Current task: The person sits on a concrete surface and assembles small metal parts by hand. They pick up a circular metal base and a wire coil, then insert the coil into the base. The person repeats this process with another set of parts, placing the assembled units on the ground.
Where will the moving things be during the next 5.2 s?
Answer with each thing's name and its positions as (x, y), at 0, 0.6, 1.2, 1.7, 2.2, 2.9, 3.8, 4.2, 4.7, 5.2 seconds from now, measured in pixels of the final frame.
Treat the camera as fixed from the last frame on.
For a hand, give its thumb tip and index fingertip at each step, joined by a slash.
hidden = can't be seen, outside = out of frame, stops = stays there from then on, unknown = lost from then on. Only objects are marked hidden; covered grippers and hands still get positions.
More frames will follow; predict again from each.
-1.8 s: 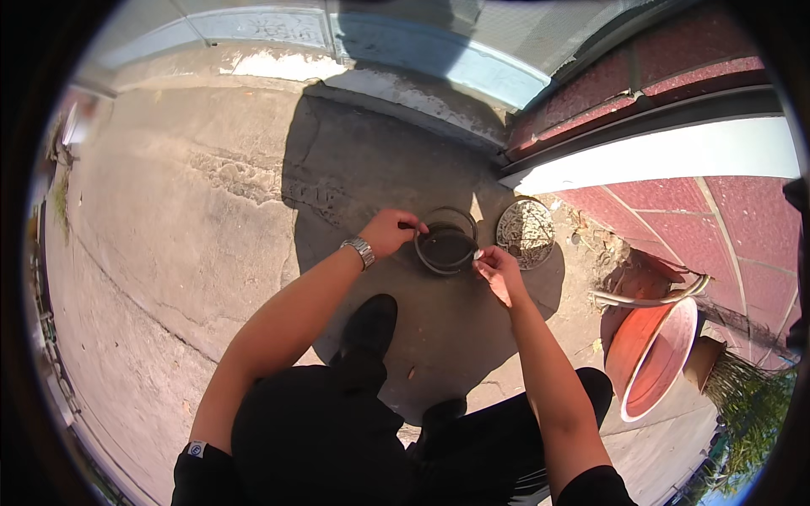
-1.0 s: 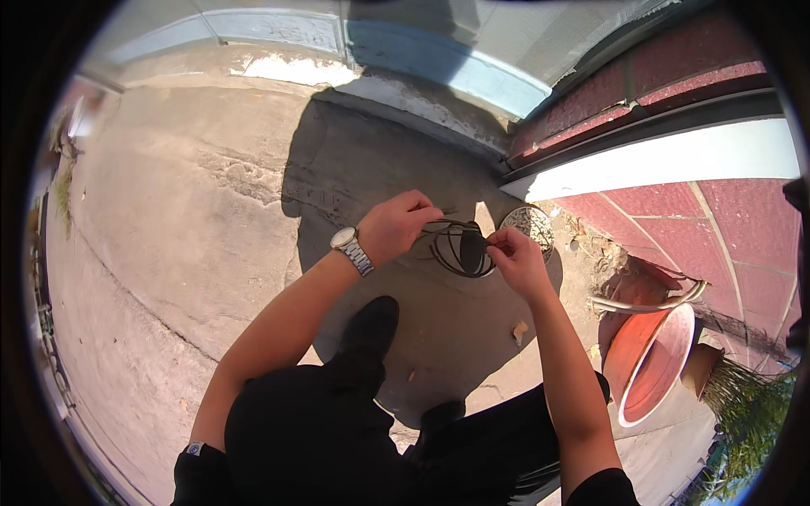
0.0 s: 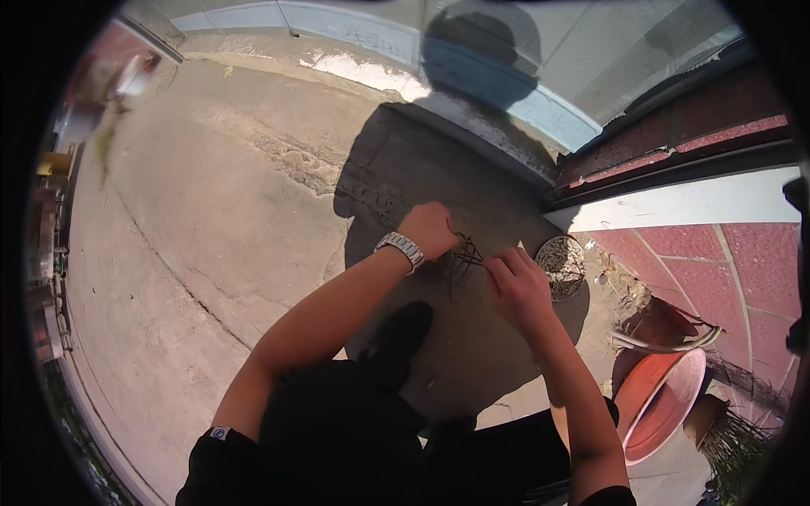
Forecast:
black spiral mosquito coil: (466, 256) (467, 276) (467, 282) (474, 265) (489, 260) (487, 255) (457, 275) (458, 267) (463, 254) (460, 256)
black spiral mosquito coil: (442, 257) (428, 270) (429, 279) (441, 266) (443, 255) (441, 247) (415, 247) (413, 245) (413, 252) (404, 252)
left hand: (451, 239)/(444, 235) (437, 249)/(438, 248) (423, 256)/(415, 245) (429, 245)/(424, 248) (430, 246)/(433, 237) (418, 207)/(406, 210) (402, 263)/(397, 262) (387, 253)/(390, 247) (395, 234)/(398, 226) (402, 216)/(403, 219)
right hand: (493, 272)/(490, 266) (481, 299)/(476, 290) (479, 291)/(485, 284) (484, 295)/(485, 293) (509, 277)/(514, 272) (505, 263)/(514, 261) (476, 282)/(487, 278) (481, 271)/(490, 266) (487, 260)/(493, 254) (484, 257)/(491, 249)

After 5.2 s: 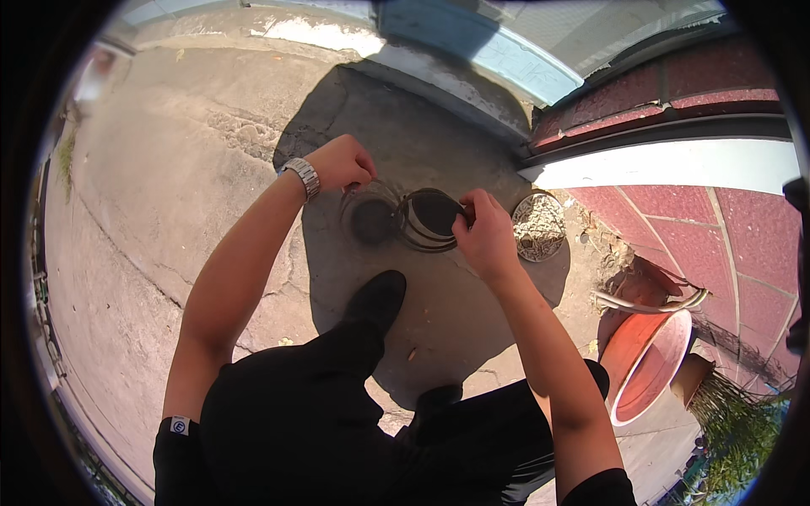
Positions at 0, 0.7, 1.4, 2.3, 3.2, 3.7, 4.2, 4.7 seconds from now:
black spiral mosquito coil: (433, 216) (440, 213) (468, 196) (565, 235) (541, 259) (533, 257) (541, 255) (549, 256)
left hand: (368, 177)/(369, 180) (385, 245)/(384, 239) (360, 231)/(367, 220) (511, 281)/(587, 256) (497, 242)/(496, 222) (484, 222)/(487, 215) (507, 231)/(510, 228) (523, 246)/(524, 237)
right hand: (459, 216)/(467, 206) (462, 221)/(466, 219) (490, 211)/(489, 209) (563, 257)/(558, 246) (577, 253)/(561, 252) (582, 260)/(565, 254) stops

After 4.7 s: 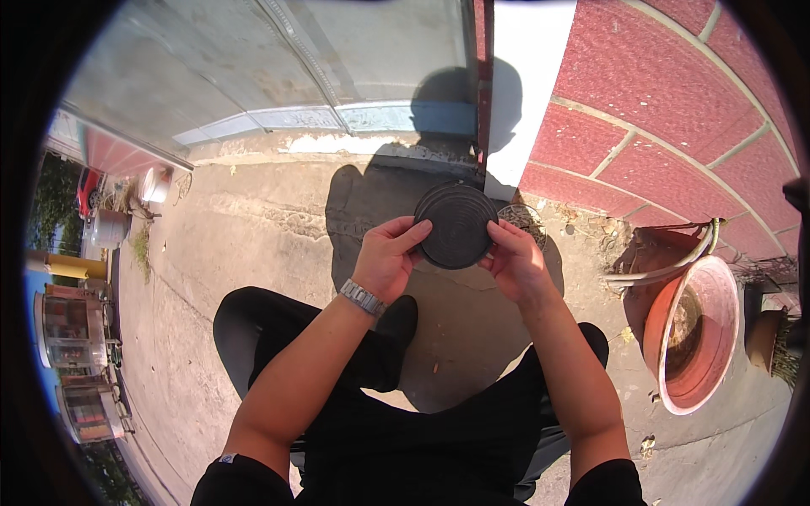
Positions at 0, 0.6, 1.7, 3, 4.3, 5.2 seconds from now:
black spiral mosquito coil: (456, 226) (462, 235) (468, 241) (461, 233) (466, 233) (479, 225)
left hand: (423, 222)/(429, 219) (430, 228)/(435, 221) (432, 221)/(450, 216) (447, 235)/(451, 224) (450, 234)/(456, 224) (434, 235)/(428, 225)

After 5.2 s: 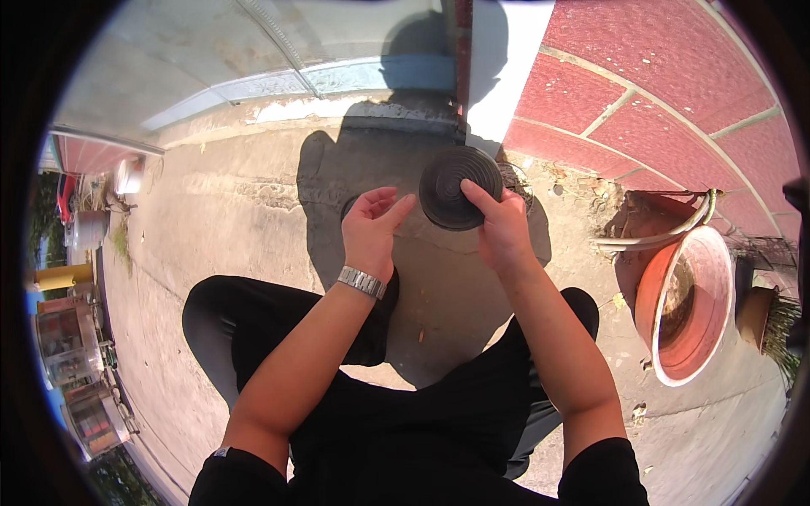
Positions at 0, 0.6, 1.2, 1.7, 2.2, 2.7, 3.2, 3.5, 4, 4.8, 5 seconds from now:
black spiral mosquito coil: (459, 187) (446, 196) (430, 187) (433, 191) (417, 183) (410, 186) (407, 184) (393, 185) (394, 193) (401, 198) (402, 199)
thin metal tripod stand: hidden (509, 188) (509, 188) (509, 188) (509, 188) (500, 192) (494, 179) (474, 194) (454, 219) (462, 224) (463, 224)
left hand: (410, 200)/(403, 189) (424, 209)/(419, 192) (400, 196)/(392, 181) (407, 199)/(401, 186) (374, 187)/(376, 179) (362, 190)/(366, 184) (358, 186)/(369, 179) (353, 186)/(376, 178) (357, 190)/(388, 180) (365, 192)/(403, 180) (366, 193)/(402, 181)
right hand: (466, 183)/(457, 178) (443, 198)/(438, 195) (458, 187)/(450, 185) (441, 203)/(435, 193) (453, 195)/(444, 192) (505, 207)/(512, 207) (511, 187)/(511, 180) (504, 206)/(506, 200) (468, 232)/(478, 227) (468, 245)/(480, 242) (469, 246)/(477, 237)

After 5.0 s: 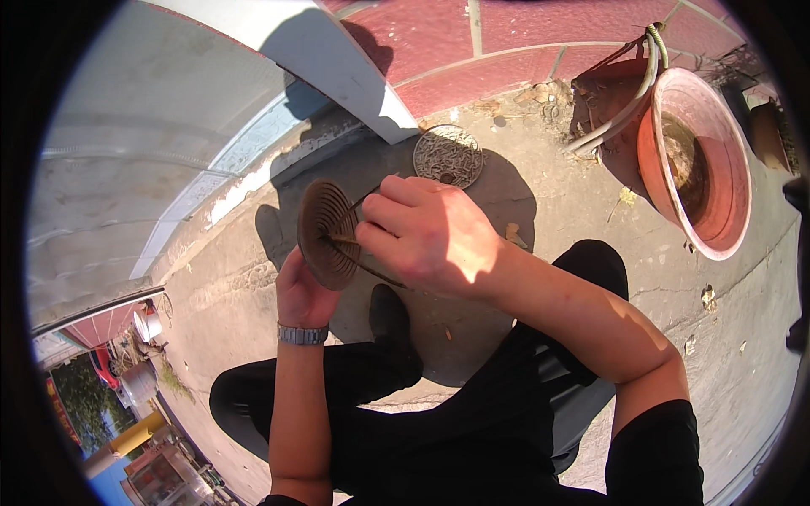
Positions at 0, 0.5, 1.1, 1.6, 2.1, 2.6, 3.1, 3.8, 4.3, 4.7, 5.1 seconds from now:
black spiral mosquito coil: (328, 233) (329, 234) (337, 236) (350, 220) (384, 199) (404, 171) (442, 154) (452, 161) stops
thin metal tripod stand: (351, 239) (350, 236) (353, 232) (369, 216) (419, 218) (422, 190) hidden hidden hidden hidden hidden
left hand: (292, 248)/(320, 216) (295, 244)/(324, 217) (307, 240)/(327, 232) (323, 230)/(331, 218) (371, 203)/(361, 197) (390, 172)/(381, 167) (435, 153)/(427, 146) (446, 190)/(437, 184) (458, 190)/(447, 189) (456, 189)/(448, 190) (455, 193)/(438, 186)
right hand: (388, 249)/(386, 237) (392, 253)/(385, 239) (392, 245)/(388, 234) (403, 229)/(399, 222) (439, 195)/(429, 188) (436, 180)/(438, 174) (465, 167)/(469, 163) (476, 166)/(481, 163) (482, 171)/(487, 163) (490, 174)/(493, 161) (486, 177)/(492, 160)

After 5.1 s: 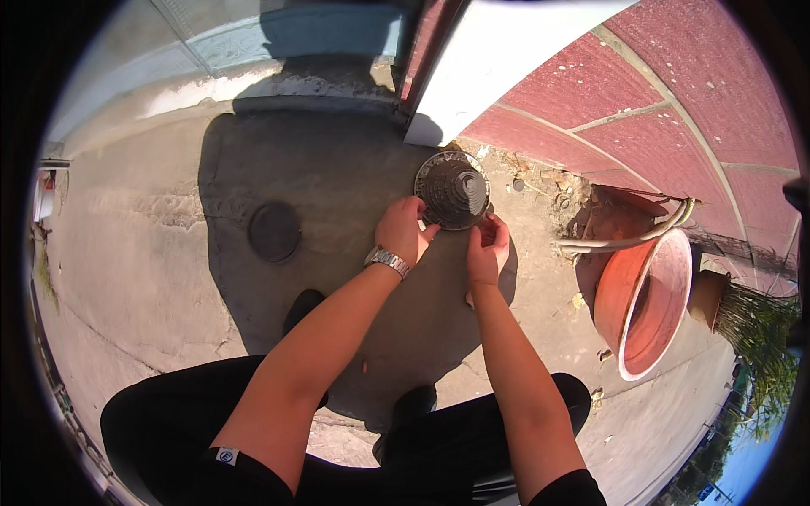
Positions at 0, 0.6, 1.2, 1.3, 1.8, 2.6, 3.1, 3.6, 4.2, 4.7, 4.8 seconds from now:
left hand: (435, 226)/(422, 210) (449, 211)/(445, 181) (459, 200)/(456, 172) (458, 200)/(456, 171) (459, 200)/(456, 177) (436, 221)/(421, 187) (384, 208)/(377, 192) (247, 240)/(238, 244) (241, 235)/(240, 238) (249, 239)/(251, 235) (252, 241)/(254, 236)
right hand: (473, 226)/(487, 213) (461, 210)/(485, 189) (462, 195)/(478, 179) (462, 194)/(476, 181) (463, 193)/(476, 184) (479, 197)/(494, 184) (508, 200)/(517, 190) (369, 356)/(366, 332) (350, 359)/(352, 332) (368, 331)/(370, 319) (378, 321)/(381, 311)

